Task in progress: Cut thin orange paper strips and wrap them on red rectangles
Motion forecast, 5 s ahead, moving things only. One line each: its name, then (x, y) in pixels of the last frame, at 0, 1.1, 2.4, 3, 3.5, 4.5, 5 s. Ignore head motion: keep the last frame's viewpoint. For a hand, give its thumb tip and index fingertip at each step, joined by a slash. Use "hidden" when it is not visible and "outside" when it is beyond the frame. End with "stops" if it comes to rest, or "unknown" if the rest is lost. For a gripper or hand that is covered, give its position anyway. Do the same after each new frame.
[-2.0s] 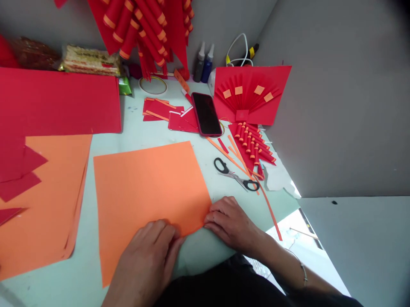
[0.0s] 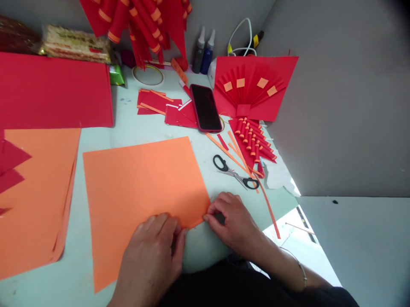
left hand: (183, 229)/(178, 240) (182, 229)/(177, 239) (169, 242)/(167, 245) (166, 237)/(159, 250) (158, 249)/(154, 257) (145, 255)/(140, 262) (140, 259)/(136, 267)
right hand: (207, 215)/(211, 219) (210, 229)/(199, 224) (210, 243)/(192, 231) (202, 244)/(189, 232) (198, 247)/(182, 236) (195, 251)/(182, 240) (196, 252)/(182, 240)

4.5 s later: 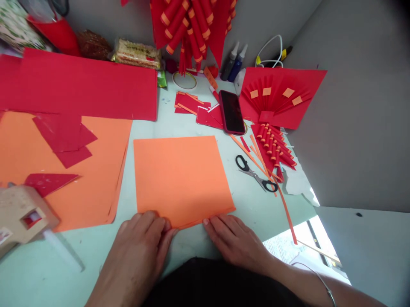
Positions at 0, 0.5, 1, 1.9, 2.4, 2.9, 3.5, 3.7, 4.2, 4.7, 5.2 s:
left hand: (175, 229)/(169, 236) (171, 232)/(166, 240) (170, 232)/(163, 240) (161, 238)/(150, 247) (154, 240)/(145, 249) (143, 244)/(138, 238) (177, 265)/(203, 251) (176, 264)/(201, 247) (175, 268)/(196, 245) (170, 267)/(191, 246) (173, 270)/(189, 247)
right hand: (218, 234)/(206, 223) (220, 234)/(207, 223) (219, 234)/(206, 223) (221, 233)/(207, 223) (221, 233)/(206, 223) (220, 234)/(206, 224) (219, 235)/(205, 223) (218, 235)/(205, 223) (217, 235)/(205, 224) (221, 235)/(207, 223) (201, 241)/(192, 229)

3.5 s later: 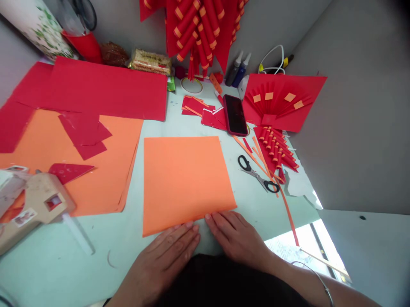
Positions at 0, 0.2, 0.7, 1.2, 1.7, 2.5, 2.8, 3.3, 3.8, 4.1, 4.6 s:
orange paper sheet: (187, 181) (187, 180) (186, 180) (186, 179) (186, 180) (185, 179) (184, 179) (184, 179) (180, 172) stops
left hand: (180, 255)/(204, 243) (178, 253)/(203, 238) (177, 258)/(198, 238) (172, 257)/(193, 239) (175, 259)/(192, 239) (173, 257)/(191, 236) (172, 257)/(190, 236) (170, 255)/(190, 235) (182, 241)/(189, 221) stops
right hand: (220, 230)/(207, 218) (220, 230)/(207, 218) (218, 230)/(207, 219) (222, 229)/(208, 218) (202, 234)/(194, 223) (214, 232)/(205, 219) (227, 230)/(215, 216) (246, 227)/(232, 208) (223, 224)/(212, 209) (204, 224)/(200, 209) (205, 224)/(202, 208)

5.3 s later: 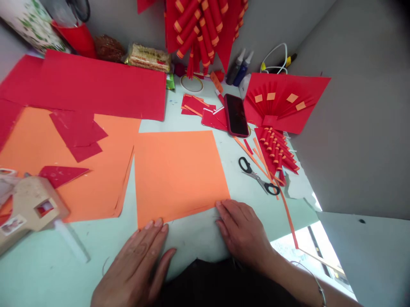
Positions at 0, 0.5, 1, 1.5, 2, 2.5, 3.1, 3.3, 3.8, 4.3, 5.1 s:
black-handled scissors: (258, 178) (258, 178) (258, 178) (258, 178) (258, 178) (258, 178) (258, 178) (256, 175) (254, 179) (263, 186) (249, 198)
left hand: (168, 251)/(169, 228) (165, 251)/(168, 227) (162, 250)/(166, 227) (158, 248)/(161, 225) (155, 244)/(162, 225) (167, 245)/(181, 232) (197, 237)/(206, 214) (201, 232)/(209, 213) (211, 238)/(217, 211) (211, 232)/(218, 206) (210, 229)/(217, 205)
right hand: (220, 219)/(216, 205) (226, 217)/(224, 202) (230, 218)/(230, 202) (191, 242)/(193, 214) (213, 229)/(214, 207) (225, 222)/(225, 202) (257, 185)/(255, 173) (261, 184)/(260, 175) (260, 189)/(257, 182) (279, 198)/(264, 198) (251, 203)/(248, 203)

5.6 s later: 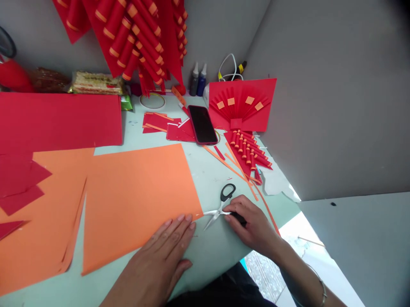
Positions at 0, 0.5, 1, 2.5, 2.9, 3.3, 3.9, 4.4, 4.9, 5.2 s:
orange paper sheet: (141, 200) (140, 200) (140, 198) (140, 197) (140, 196) (141, 197) (140, 197) (146, 192) stops
left hand: (188, 261)/(195, 228) (195, 265)/(195, 224) (199, 263)/(197, 220) (198, 262)/(196, 218) (200, 262)/(196, 218) (200, 261)/(196, 218) (202, 258)/(200, 216) (203, 251)/(201, 215) (204, 248)/(204, 210) (203, 249)/(203, 211)
right hand: (229, 217)/(223, 213) (232, 222)/(222, 210) (233, 221)/(222, 208) (235, 225)/(222, 212) (231, 224)/(220, 211) (233, 227)/(221, 213) stops

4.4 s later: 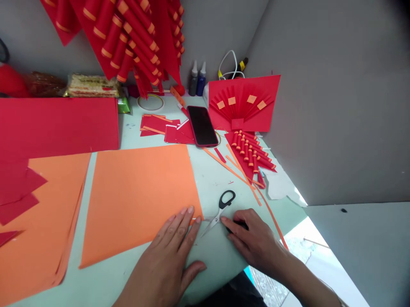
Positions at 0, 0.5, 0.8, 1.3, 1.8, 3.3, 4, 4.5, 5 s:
black-handled scissors: (217, 218) (217, 219) (218, 219) (215, 221) (214, 220) (209, 223) (211, 217) stops
left hand: (203, 261)/(201, 223) (204, 258)/(204, 218) (204, 258)/(202, 219) (202, 256)/(201, 219) (203, 256)/(202, 219) (196, 267)/(194, 225) (200, 259)/(198, 220) (200, 254)/(199, 217) (201, 255)/(199, 217)
right hand: (232, 236)/(221, 220) (233, 236)/(220, 221) (233, 235)/(220, 221) (232, 237)/(218, 222) (232, 238)/(217, 222) (224, 244)/(215, 222) (227, 233)/(217, 218) (227, 235)/(214, 221) (229, 236)/(214, 221)

